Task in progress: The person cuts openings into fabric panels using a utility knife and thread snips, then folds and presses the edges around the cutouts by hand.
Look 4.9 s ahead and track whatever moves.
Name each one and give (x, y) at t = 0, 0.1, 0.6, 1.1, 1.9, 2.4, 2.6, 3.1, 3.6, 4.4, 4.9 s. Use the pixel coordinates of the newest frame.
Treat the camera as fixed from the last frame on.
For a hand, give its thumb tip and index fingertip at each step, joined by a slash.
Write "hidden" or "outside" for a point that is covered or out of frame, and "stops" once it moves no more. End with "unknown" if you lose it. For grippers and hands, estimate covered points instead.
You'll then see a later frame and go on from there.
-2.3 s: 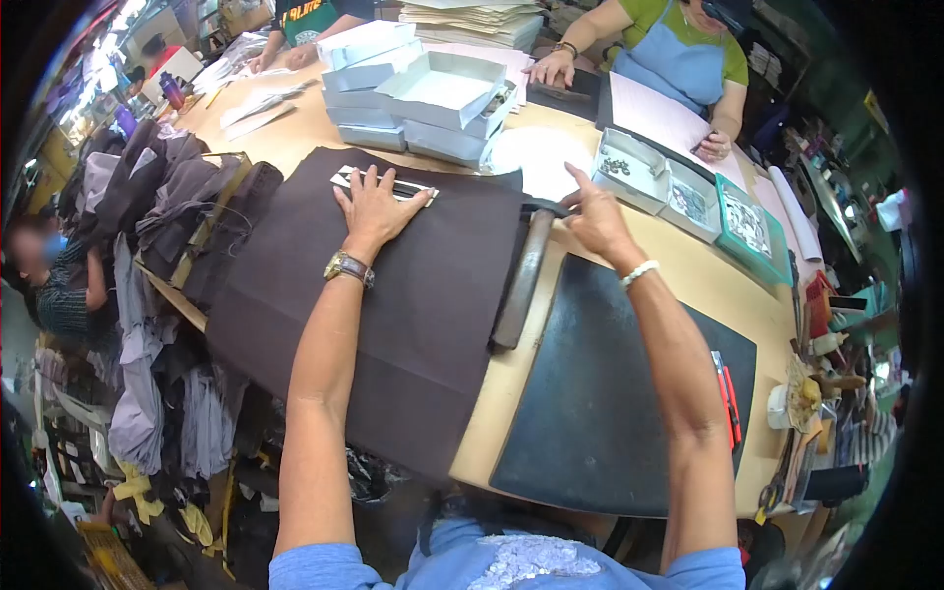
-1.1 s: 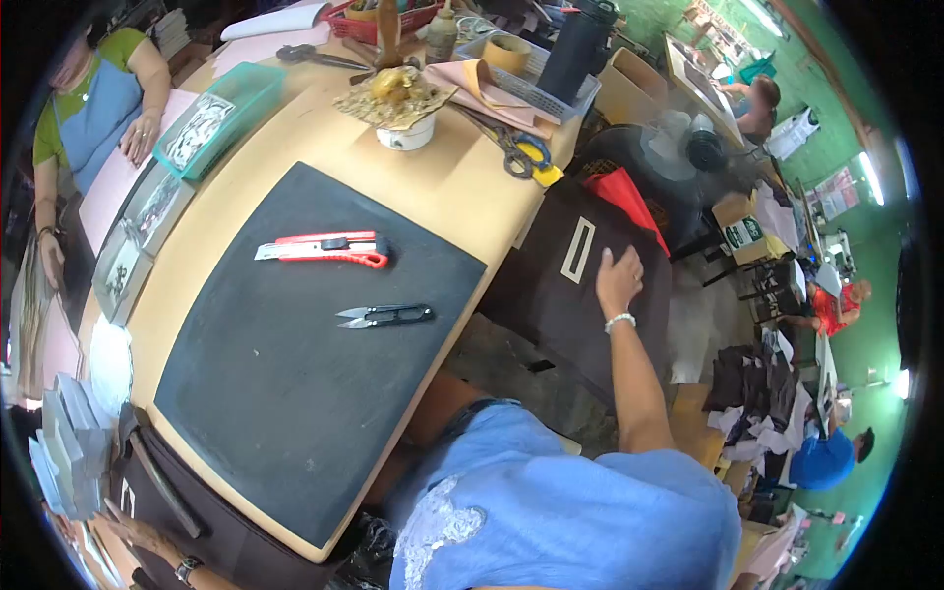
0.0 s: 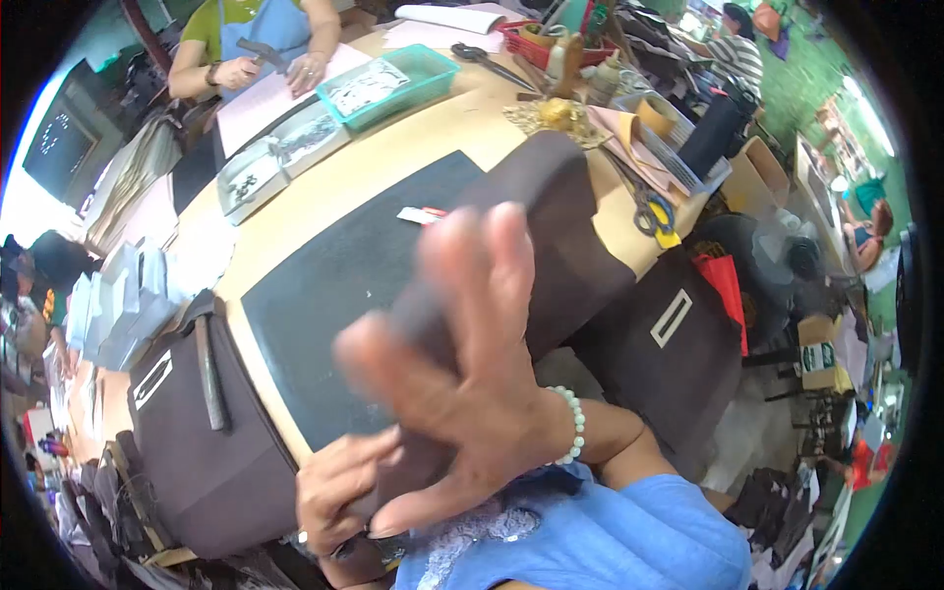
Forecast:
dark brown fabric panel with cream rectangular frame: (524, 273) (407, 315) (223, 542) (317, 399) (360, 397) (312, 392) (328, 398) (315, 401) stops
red utility knife: (425, 217) (425, 217) (425, 217) (425, 217) (425, 217) (425, 217) (425, 217) (425, 217) (425, 217) (440, 228) (341, 326)
black thread snips: (495, 303) (495, 303) (495, 303) (495, 303) (495, 303) (495, 303) (495, 303) (514, 303) (474, 365) (479, 318) (479, 318)
left hand: (381, 502)/(392, 463) (321, 558)/(328, 522) (93, 459)/(87, 428) (252, 285)/(223, 235) (269, 436)/(225, 405) (161, 416)/(149, 395) (211, 403)/(188, 371) (473, 420)/(446, 364) (476, 409)/(461, 359) (355, 332)/(299, 301) (344, 337)/(285, 306)
right hand: (375, 509)/(351, 294) (365, 528)/(289, 412) (265, 541)/(228, 504) (399, 332)/(390, 287) (482, 338)/(477, 315) (467, 337)/(469, 296) (461, 338)/(467, 296) (507, 307)/(514, 285) (443, 367)/(444, 361) (469, 238)/(478, 217) (381, 334)/(342, 303)

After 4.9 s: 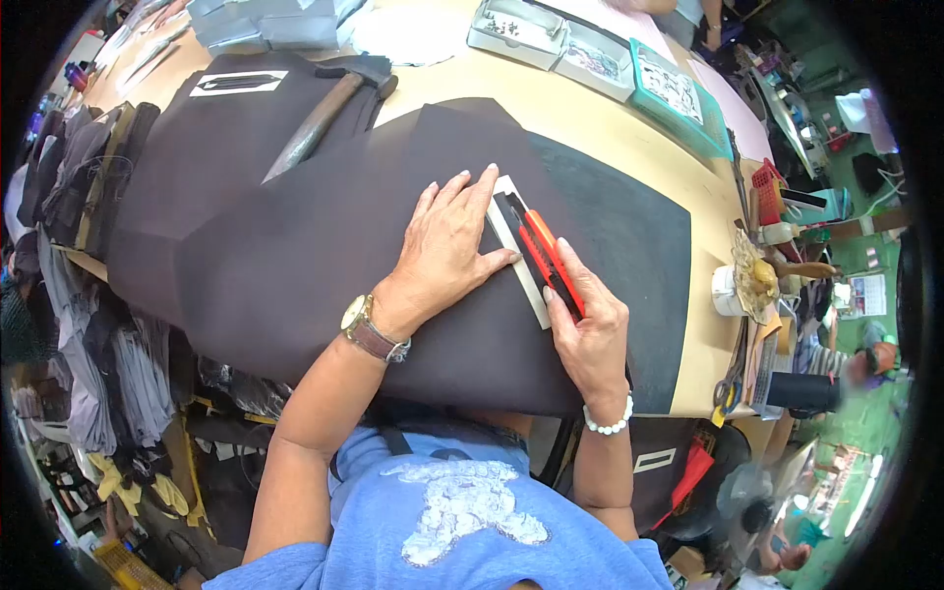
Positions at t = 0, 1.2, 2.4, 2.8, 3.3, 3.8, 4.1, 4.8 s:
dark brown fabric panel with cream rectangular frame: (369, 258) (369, 258) (369, 258) (410, 266) (426, 287) (431, 324) (455, 331) (481, 339)
red utility knife: (543, 254) (530, 211) (599, 328) (655, 265) (654, 279) stops
black thread snips: (617, 355) (617, 355) (617, 355) (617, 355) (628, 347) (582, 327) (574, 361) (563, 348)
left hand: (512, 255)/(492, 169) (513, 254)/(486, 167) (461, 210)/(413, 117) (362, 189)/(354, 185) (446, 174)/(445, 177) (496, 243)/(451, 215) (507, 244)/(488, 245) (540, 279)/(535, 263)
right hand: (555, 293)/(565, 238) (552, 230)/(540, 194) (614, 359)/(611, 314) (652, 283)/(670, 274) (628, 365)/(638, 353) (593, 309)/(571, 281) (597, 347)/(574, 318) (579, 333)/(574, 332)

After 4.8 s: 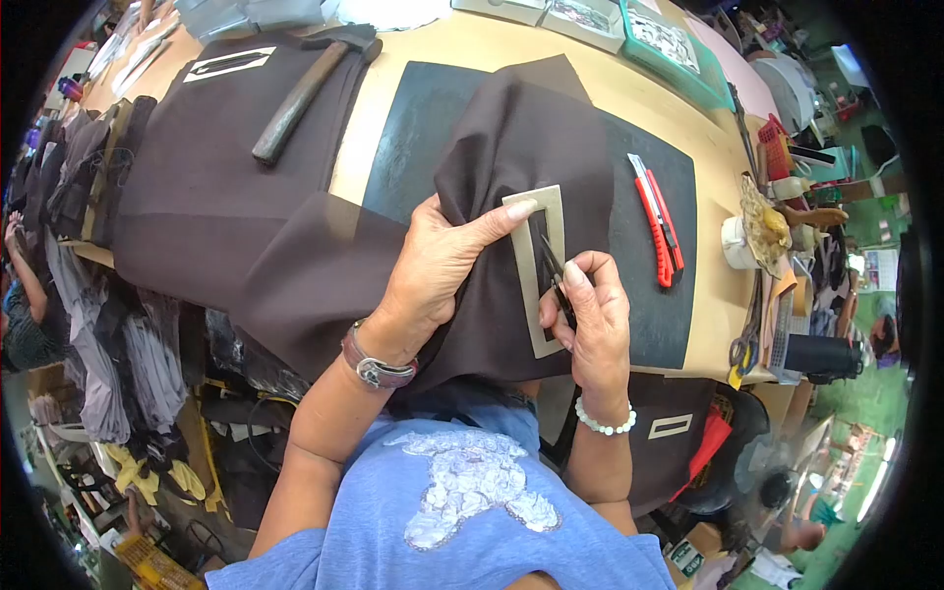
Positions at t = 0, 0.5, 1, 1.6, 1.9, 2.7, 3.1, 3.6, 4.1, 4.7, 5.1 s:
dark brown fabric panel with cream rectangular frame: (472, 280) (472, 279) (470, 291) (444, 240) (443, 246) (444, 233) (379, 295) (417, 340) (364, 242) (310, 379) (195, 239)
black thread snips: (558, 283) (556, 267) (550, 272) (533, 301) (540, 295) (536, 290) (536, 326) (533, 295) (553, 332) (453, 379) (597, 290)
left hand: (521, 202)/(518, 191) (520, 208)/(521, 198) (516, 221)/(514, 200) (510, 227)/(512, 221) (512, 237)/(517, 235) (504, 225)/(510, 227) (517, 270)/(525, 254) (486, 306)/(510, 274) (288, 177)/(239, 129) (372, 411)/(385, 359) (83, 194)/(79, 179)
right hand: (572, 264)/(569, 266) (567, 244)/(571, 250) (560, 251)/(565, 259) (547, 294)/(544, 299) (557, 285)/(558, 289) (552, 282)/(556, 283) (538, 320)/(541, 270) (518, 303)/(524, 284) (516, 338)/(526, 333) (476, 375)/(448, 357) (594, 295)/(589, 261)

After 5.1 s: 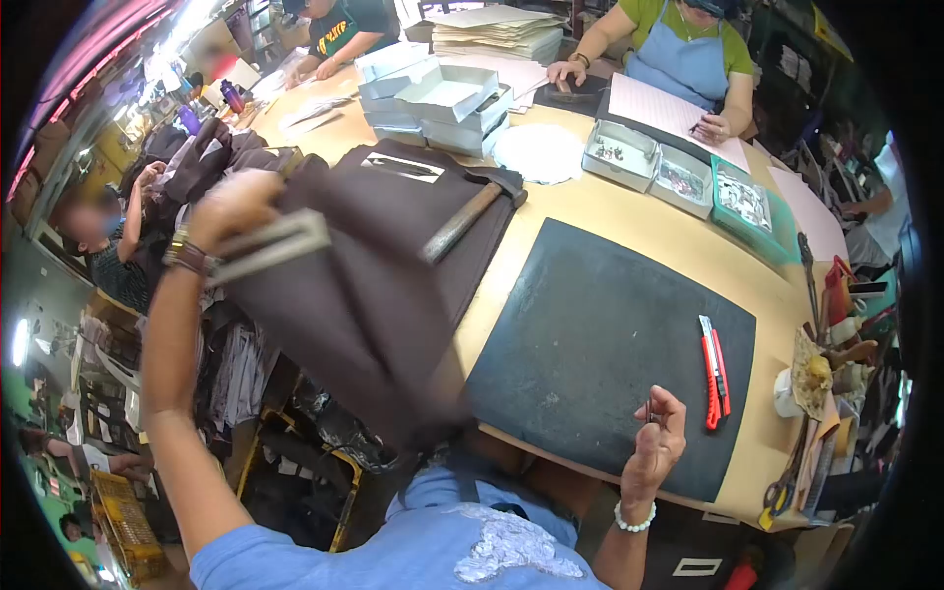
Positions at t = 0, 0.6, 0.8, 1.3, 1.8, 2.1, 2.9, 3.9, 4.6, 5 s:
dark brown fabric panel with cream rectangular frame: (361, 302) (474, 290) (499, 305) (511, 302) (517, 307) (515, 312) (514, 308) (501, 321) (430, 317) (418, 323)
black thread snips: (647, 416) (668, 436) (622, 411) (627, 407) (633, 395) (634, 390) (624, 404) hidden hidden (674, 437)
left hand: (273, 217)/(270, 202) (609, 324)/(617, 318) (608, 363)/(619, 356) (618, 334)/(624, 325) (620, 348)/(629, 342) (623, 350)/(630, 345) (618, 356)/(624, 365) (607, 341)/(614, 330) (594, 366)/(607, 350) (564, 337)/(578, 326)
right hand: (644, 417)/(647, 396) (690, 427)/(672, 394) (638, 399)/(618, 384) (645, 387)/(642, 383) (649, 377)/(650, 376) (644, 379)/(649, 380) (645, 387)/(645, 385) (656, 406)/(667, 395) (613, 367)/(619, 359) (593, 374)/(607, 349)

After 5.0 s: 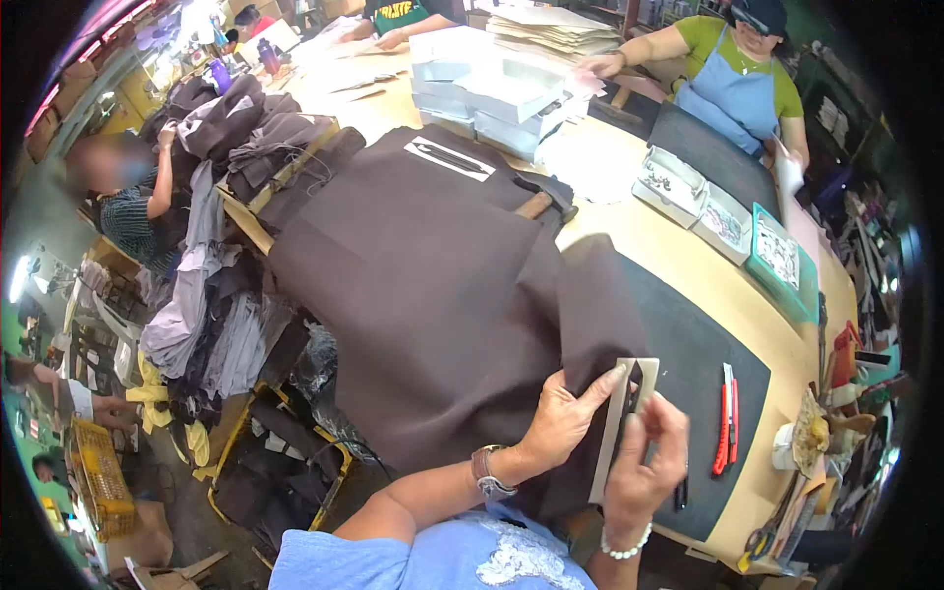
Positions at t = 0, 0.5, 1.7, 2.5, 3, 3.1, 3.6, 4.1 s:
dark brown fabric panel with cream rectangular frame: (465, 339) (477, 334) (496, 338) (468, 333) (460, 329) (454, 315) (593, 150) (685, 359)
left hand: (616, 377)/(629, 368) (513, 367)/(463, 320) (569, 420)/(574, 414) (542, 394)/(541, 369) (545, 411)/(547, 393) (566, 410)/(565, 380) (614, 235)/(639, 197) (576, 413)/(602, 402)
right hand: (637, 418)/(655, 396) (620, 444)/(628, 416) (616, 448)/(637, 425) (556, 389)/(579, 341) (546, 312)/(566, 300) (523, 280)/(539, 274) (783, 231)/(781, 212) (729, 454)/(772, 435)

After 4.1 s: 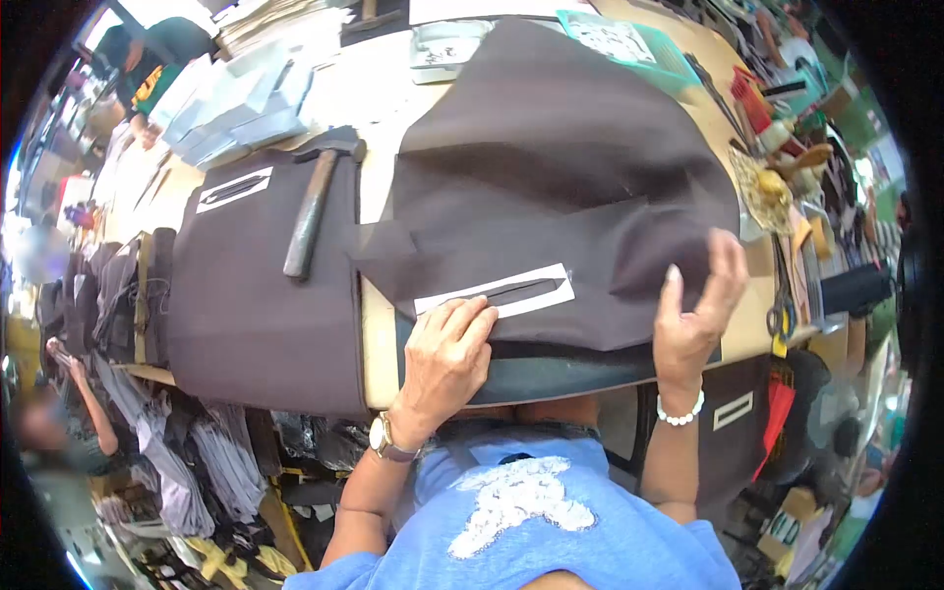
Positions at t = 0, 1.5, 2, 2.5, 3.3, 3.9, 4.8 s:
dark brown fabric panel with cream rectangular frame: (553, 206) (555, 221) (539, 220) (530, 226) (443, 247) (244, 469) (270, 281)
left hand: (474, 338)/(490, 310) (486, 330)/(482, 316) (451, 346)/(438, 330) (431, 354)/(414, 336) (191, 405)/(176, 368) unknown
right hand: (678, 273)/(716, 228) (514, 297)/(519, 242) (460, 331)/(448, 270) (445, 330)/(428, 277) (379, 369)/(373, 338) (193, 563)/(150, 506) (321, 158)/(314, 117)

